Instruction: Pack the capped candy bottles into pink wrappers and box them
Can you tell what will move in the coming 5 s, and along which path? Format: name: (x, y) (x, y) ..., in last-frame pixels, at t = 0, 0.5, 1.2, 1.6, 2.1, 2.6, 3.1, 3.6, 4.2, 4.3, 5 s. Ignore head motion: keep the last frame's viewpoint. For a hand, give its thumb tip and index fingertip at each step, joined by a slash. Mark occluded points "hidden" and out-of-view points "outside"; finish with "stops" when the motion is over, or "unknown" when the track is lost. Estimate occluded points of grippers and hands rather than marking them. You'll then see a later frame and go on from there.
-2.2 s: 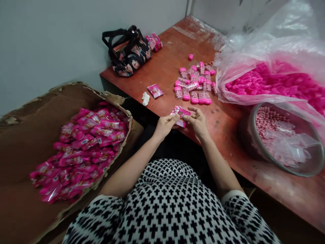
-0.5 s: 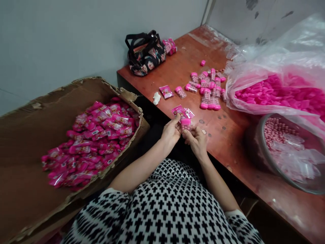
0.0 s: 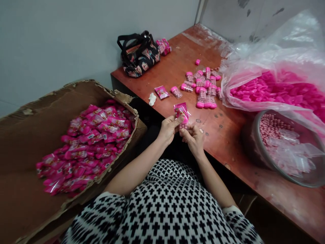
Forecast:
pink-capped candy bottle: (184, 123) (185, 122) (182, 123) (175, 125) hidden hidden hidden hidden hidden hidden hidden
pink printed wrapper: (181, 112) (183, 113) (180, 115) (173, 118) hidden hidden hidden hidden hidden hidden hidden
pink-capped candy bottle: (176, 92) (176, 92) (176, 92) (176, 92) (176, 92) (176, 92) (176, 92) (180, 95) (181, 124) stops
pink printed wrapper: hidden hidden hidden hidden (182, 115) (186, 114) (180, 120) (165, 117) (172, 113) (174, 112) (179, 110)
left hand: (185, 116)/(183, 120) (187, 120)/(186, 125) (182, 121)/(182, 126) (175, 123)/(177, 128) (177, 118)/(177, 110) (183, 118)/(185, 115) (181, 120)/(180, 123) (164, 112)/(164, 115) (175, 113)/(175, 115) (177, 113)/(176, 116) (183, 118)/(182, 121)
right hand: (183, 130)/(185, 129) (184, 128)/(187, 128) (182, 130)/(187, 127) (179, 128)/(184, 127) (189, 124)/(190, 127) (191, 116)/(194, 114) (181, 102)/(183, 106) (179, 99)/(182, 102) (180, 128)/(182, 128) (182, 128)/(184, 128) (182, 126)/(184, 127)

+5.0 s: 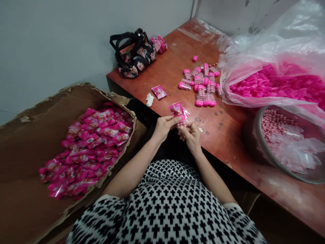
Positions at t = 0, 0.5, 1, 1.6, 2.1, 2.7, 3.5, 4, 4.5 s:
pink-capped candy bottle: (181, 123) (180, 125) (179, 128) (176, 124) (179, 122) (181, 125) (181, 127) (188, 129) (186, 130)
pink printed wrapper: (177, 110) (177, 110) (178, 113) (173, 109) (177, 108) (179, 110) (173, 116) (172, 114) (174, 114)
left hand: (181, 118)/(180, 121) (180, 120)/(179, 123) (182, 123)/(182, 127) (177, 117)/(178, 122) (180, 116)/(179, 122) (182, 120)/(181, 124) (177, 116)/(172, 124) (171, 111)/(173, 114) (176, 113)/(175, 116)
right hand: (181, 126)/(183, 127) (181, 128)/(182, 129) (185, 125)/(185, 126) (184, 125)/(186, 121) (182, 129)/(182, 128) (184, 128)/(185, 129) (184, 128)/(183, 127) (192, 130)/(190, 129) (190, 134)/(190, 132)

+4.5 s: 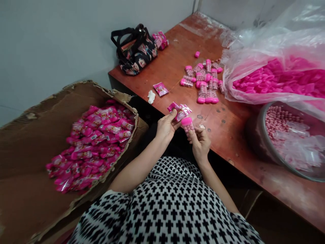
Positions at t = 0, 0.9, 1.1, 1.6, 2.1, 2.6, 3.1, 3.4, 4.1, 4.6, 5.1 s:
pink-capped candy bottle: (188, 127) (189, 121) (189, 123) (188, 123) (187, 124) (181, 127) (183, 131) (175, 123) (184, 122) (184, 126) (181, 127)
pink printed wrapper: (176, 110) (185, 108) (186, 108) (189, 107) (185, 108) (185, 113) (188, 117) (177, 108) (181, 107) (180, 110) (175, 114)
left hand: (177, 110)/(177, 113) (190, 115)/(189, 118) (191, 116)/(189, 119) (187, 116)/(191, 120) (188, 118)/(188, 121) (186, 124)/(186, 127) (186, 127)/(187, 131) (177, 117)/(180, 121) (185, 117)/(184, 120) (180, 117)/(182, 122) (182, 120)/(184, 123)
right hand: (191, 131)/(192, 129) (190, 128)/(192, 127) (191, 127)/(191, 127) (189, 127)/(190, 128) (187, 128)/(188, 129) (196, 116)/(195, 110) (193, 109)/(191, 113) (193, 120)/(190, 119) (185, 129)/(185, 126) (187, 130)/(186, 131) (184, 132)/(182, 132)

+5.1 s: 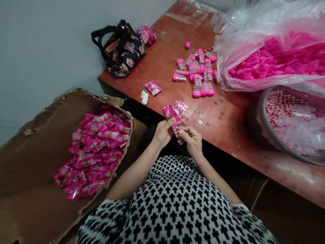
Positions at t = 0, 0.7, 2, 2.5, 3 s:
pink printed wrapper: (169, 113) (172, 111) (181, 113) (179, 113) (178, 113)
left hand: (176, 118)/(180, 120) (178, 118)/(182, 122) (181, 119)/(185, 123) (178, 119)/(183, 123) (181, 114)/(173, 125)

